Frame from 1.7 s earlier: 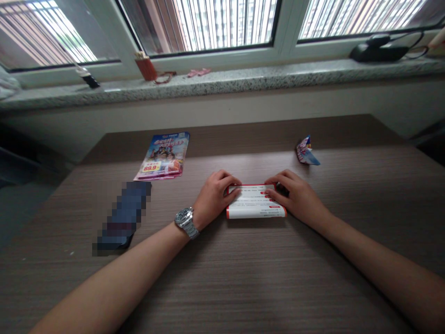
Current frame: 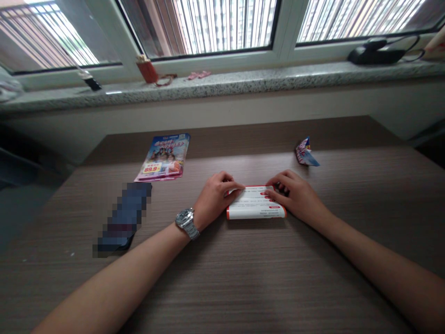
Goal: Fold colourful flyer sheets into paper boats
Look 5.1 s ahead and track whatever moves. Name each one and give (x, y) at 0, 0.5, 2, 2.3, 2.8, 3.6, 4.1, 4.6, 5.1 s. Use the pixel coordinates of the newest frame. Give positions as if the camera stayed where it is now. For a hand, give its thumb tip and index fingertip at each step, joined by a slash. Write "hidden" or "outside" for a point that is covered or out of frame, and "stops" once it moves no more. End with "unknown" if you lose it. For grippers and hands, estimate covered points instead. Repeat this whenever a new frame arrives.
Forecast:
red and white printed flyer sheet: (256, 202) (256, 202) (251, 204) (252, 204) (252, 204) (250, 204) (247, 205) (244, 199) (246, 201)
left hand: (240, 191)/(246, 189) (239, 192)/(246, 188) (242, 192)/(248, 190) (242, 192)/(248, 190) (244, 192)/(249, 183) (239, 216)/(243, 191) (236, 224)/(246, 197) (246, 233)/(254, 214) (256, 245)/(265, 220)
right hand: (268, 191)/(267, 189) (268, 190)/(267, 189) (254, 234)/(249, 199) (254, 239)/(249, 200) (254, 236)/(249, 199) (254, 231)/(249, 199) (258, 221)/(245, 199) (261, 200)/(255, 193) (264, 203)/(263, 204)

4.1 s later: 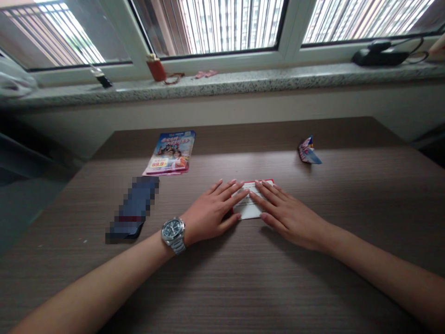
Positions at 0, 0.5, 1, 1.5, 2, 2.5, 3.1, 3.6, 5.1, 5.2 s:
left hand: (241, 217)/(251, 192) (250, 226)/(258, 208) (260, 237)/(269, 214) (261, 237)/(269, 214) (263, 234)/(270, 211) (248, 207)/(250, 184) (248, 208)/(250, 183) (247, 208)/(250, 184) (257, 245)/(270, 223) (258, 246)/(269, 223)
right hand: (262, 215)/(250, 193) (265, 195)/(259, 189) (268, 197)/(267, 199) (272, 178)/(272, 181) (267, 182)/(269, 184) (266, 184)/(267, 185) (270, 219)/(273, 221) (275, 198)/(265, 187) (269, 214)/(260, 178) (269, 215)/(260, 178)

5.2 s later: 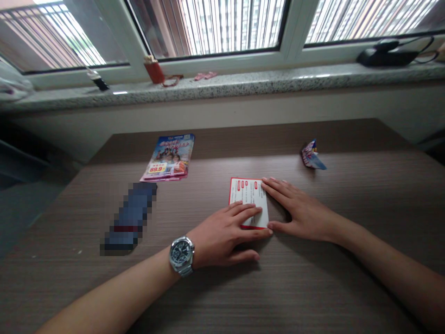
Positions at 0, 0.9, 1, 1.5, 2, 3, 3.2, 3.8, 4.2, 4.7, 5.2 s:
left hand: (260, 259)/(271, 233) (260, 259)/(271, 233) (260, 259)/(271, 233) (259, 255)/(271, 227) (253, 236)/(261, 217) (251, 233)/(250, 215) (244, 218)/(251, 214) (243, 211)/(248, 206) (243, 202)/(247, 187) (243, 202)/(245, 187) (243, 203)/(244, 191)
right hand: (271, 223)/(262, 184) (275, 193)/(266, 178) (274, 194)/(265, 179) (275, 201)/(264, 187) (272, 215)/(259, 199) (275, 219)/(263, 218) (277, 217)/(266, 217) (274, 209)/(269, 208) (269, 202)/(266, 204) (267, 201)/(262, 189) (266, 203)/(261, 194)

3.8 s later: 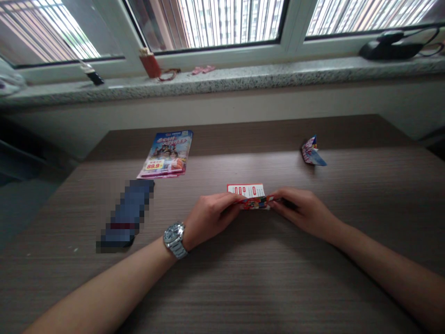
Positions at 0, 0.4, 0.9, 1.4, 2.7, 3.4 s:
red and white printed flyer sheet: (248, 198) (248, 197) (248, 197) (247, 201) (246, 205) (250, 207)
left hand: (241, 208)/(246, 203) (241, 199)/(245, 184) (241, 199)/(243, 184) (241, 200)/(242, 188) (238, 198)/(246, 188) (244, 202)/(249, 195)
right hand: (272, 206)/(267, 205) (268, 199)/(265, 200) (265, 198)/(260, 186) (264, 200)/(260, 190) (263, 205)/(258, 196) (266, 201)/(262, 190)

